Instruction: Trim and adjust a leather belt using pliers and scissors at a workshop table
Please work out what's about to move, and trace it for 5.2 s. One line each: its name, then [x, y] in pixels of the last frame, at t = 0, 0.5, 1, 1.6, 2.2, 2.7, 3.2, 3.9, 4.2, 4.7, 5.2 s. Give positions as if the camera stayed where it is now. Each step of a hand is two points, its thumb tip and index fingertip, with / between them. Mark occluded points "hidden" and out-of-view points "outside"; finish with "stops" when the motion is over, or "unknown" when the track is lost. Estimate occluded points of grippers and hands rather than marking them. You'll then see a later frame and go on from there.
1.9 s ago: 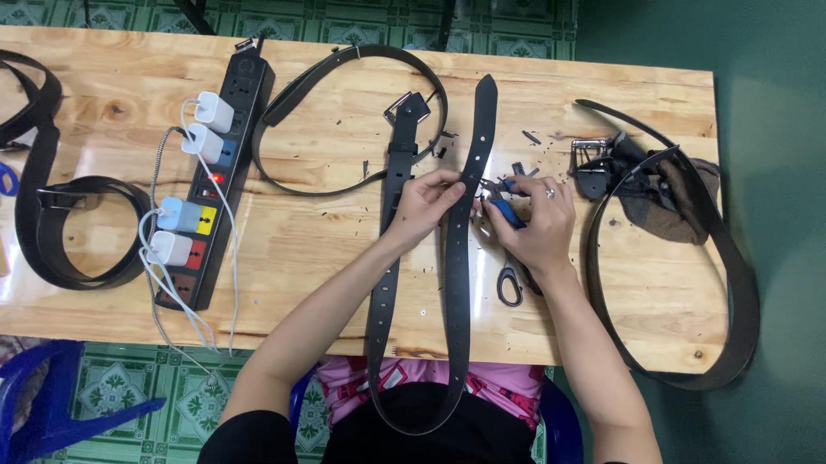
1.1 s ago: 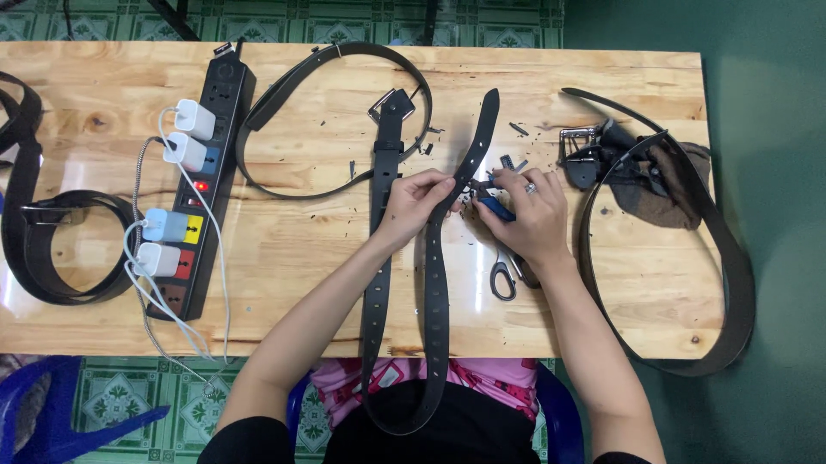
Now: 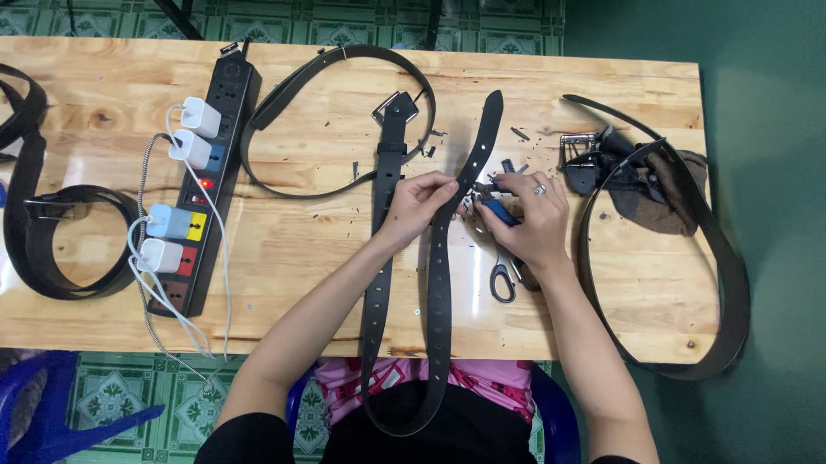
black leather belt with punched holes: [439, 258] [439, 260] [441, 260] [441, 258] [444, 255] [445, 250] [451, 247] [450, 239] [449, 249] stops
left hand: [458, 185]/[464, 184] [456, 185]/[463, 183] [462, 190]/[470, 186] [460, 185]/[467, 181] [452, 179]/[452, 173] [448, 184]/[442, 187] [455, 192]/[449, 191] [454, 190]/[446, 193] stops
right hand: [480, 198]/[498, 186] [478, 203]/[496, 189] [479, 199]/[495, 187] [475, 202]/[494, 187] [463, 210]/[482, 193] [473, 205]/[491, 187] [471, 202]/[490, 185] [486, 194]/[505, 177] [489, 193]/[507, 175] [488, 193]/[507, 175] [485, 194]/[501, 178]

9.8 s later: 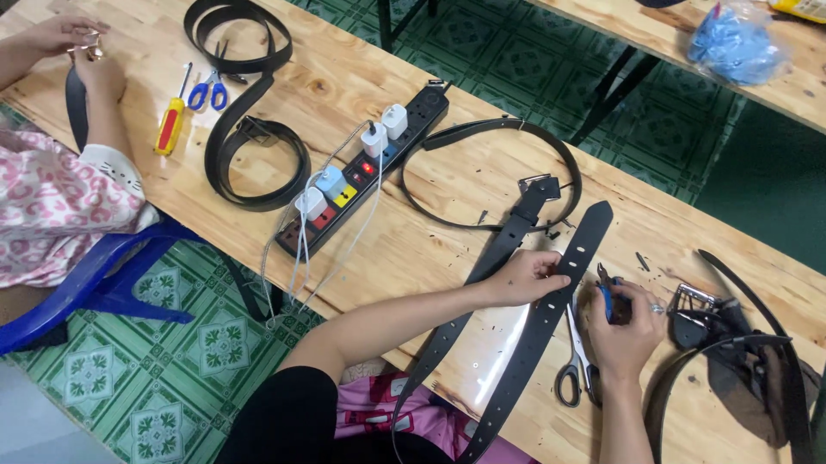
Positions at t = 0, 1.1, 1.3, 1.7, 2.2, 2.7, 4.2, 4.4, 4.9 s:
blue-handled cutting pliers: [609, 289] [608, 290] [605, 290] [617, 292] [633, 296] [635, 294] [625, 293] [632, 295] [648, 299]
right hand: [596, 287]/[611, 291] [596, 287]/[609, 289] [597, 287]/[609, 294] [608, 290]/[614, 310] [626, 291]/[624, 303] [615, 291]/[625, 287] [604, 290]/[613, 290] [612, 293]/[617, 299] [637, 297]/[628, 300]

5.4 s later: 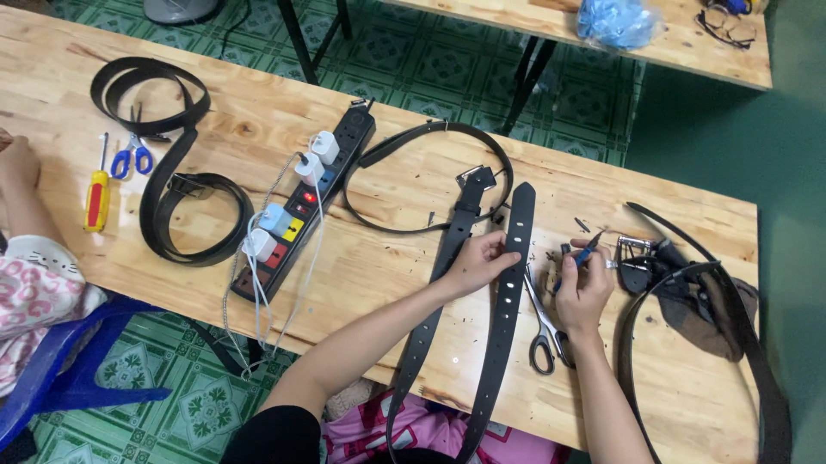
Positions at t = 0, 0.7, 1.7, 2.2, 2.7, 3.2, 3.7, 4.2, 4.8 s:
black leather belt with punched holes: [503, 320] [503, 317] [505, 314] [505, 315] [504, 317] [507, 322] [511, 309] stops
blue-handled cutting pliers: [582, 255] [574, 254] [570, 260] [564, 259] [567, 259] [566, 267] [548, 264] [536, 265] [531, 270]
left hand: [522, 254]/[514, 256] [521, 256]/[517, 258] [517, 255]/[512, 258] [518, 257]/[514, 257] [518, 256]/[516, 257] [521, 264]/[515, 241] [519, 254]/[511, 239] [518, 248]/[513, 240] [523, 253]/[522, 247]
right hand: [570, 254]/[568, 259] [557, 253]/[561, 256] [561, 260]/[559, 273] [556, 262]/[557, 277] [564, 262]/[559, 280] [558, 259]/[565, 272] [538, 265]/[552, 269] [528, 267]/[542, 271] [525, 272]/[538, 284]

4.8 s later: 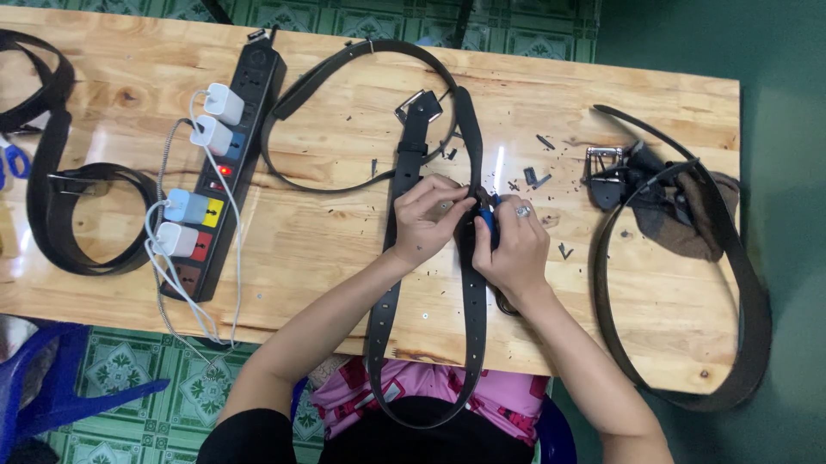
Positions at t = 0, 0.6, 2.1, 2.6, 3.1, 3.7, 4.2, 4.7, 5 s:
black leather belt with punched holes: [471, 260] [463, 257] [442, 263] [444, 262] [446, 263] [446, 264] [452, 260] stops
blue-handled cutting pliers: [485, 213] [499, 208] [494, 209] [494, 209] [494, 210] [500, 207] [502, 202] [310, 209] [339, 203]
left hand: [473, 196]/[469, 190] [459, 186]/[453, 173] [456, 179]/[454, 182] [460, 183]/[459, 187] [459, 183]/[460, 187] [460, 183]/[460, 186] [462, 184]/[458, 184] [463, 188]/[467, 190] [472, 174]/[477, 172]
right hand: [478, 216]/[495, 225] [489, 211]/[507, 227] [484, 212]/[504, 230] [485, 213]/[500, 221] [486, 214]/[501, 220] [489, 209]/[505, 217] [493, 207]/[502, 208] [288, 243]/[341, 224] [326, 216]/[357, 204]

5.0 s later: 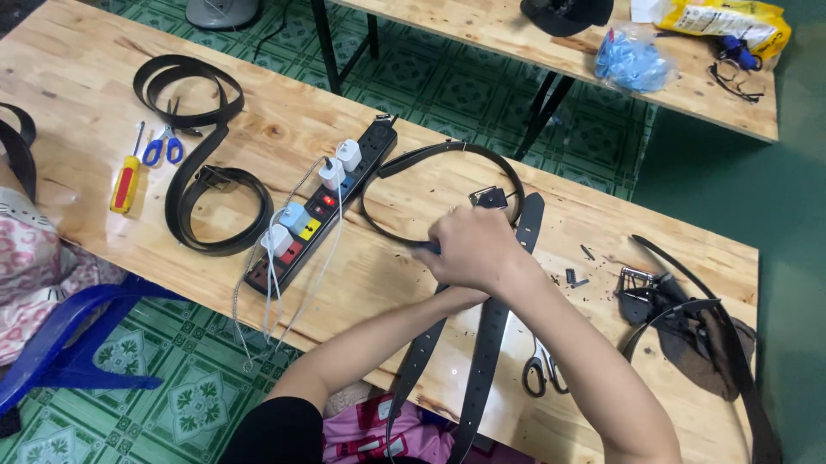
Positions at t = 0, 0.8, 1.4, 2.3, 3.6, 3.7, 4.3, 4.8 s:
black leather belt with punched holes: [490, 329] [492, 326] [499, 325] [482, 320] [509, 320] stops
blue-handled cutting pliers: [432, 246] [559, 278] [561, 294] [560, 294] [541, 291] [540, 292] [538, 295] [556, 291]
left hand: [525, 261]/[529, 260] [518, 262]/[523, 253] [530, 278]/[537, 269] [526, 276]/[534, 272] [525, 283]/[532, 267] [527, 282]/[534, 266] [532, 289]/[533, 268] [528, 275]/[532, 259]
right hand: [422, 253]/[444, 252] [550, 277]/[556, 286] [549, 293]/[565, 301] [551, 291]/[571, 308] [534, 297]/[540, 306] [530, 299]/[538, 306] [527, 299]/[539, 321] [548, 293]/[555, 314]

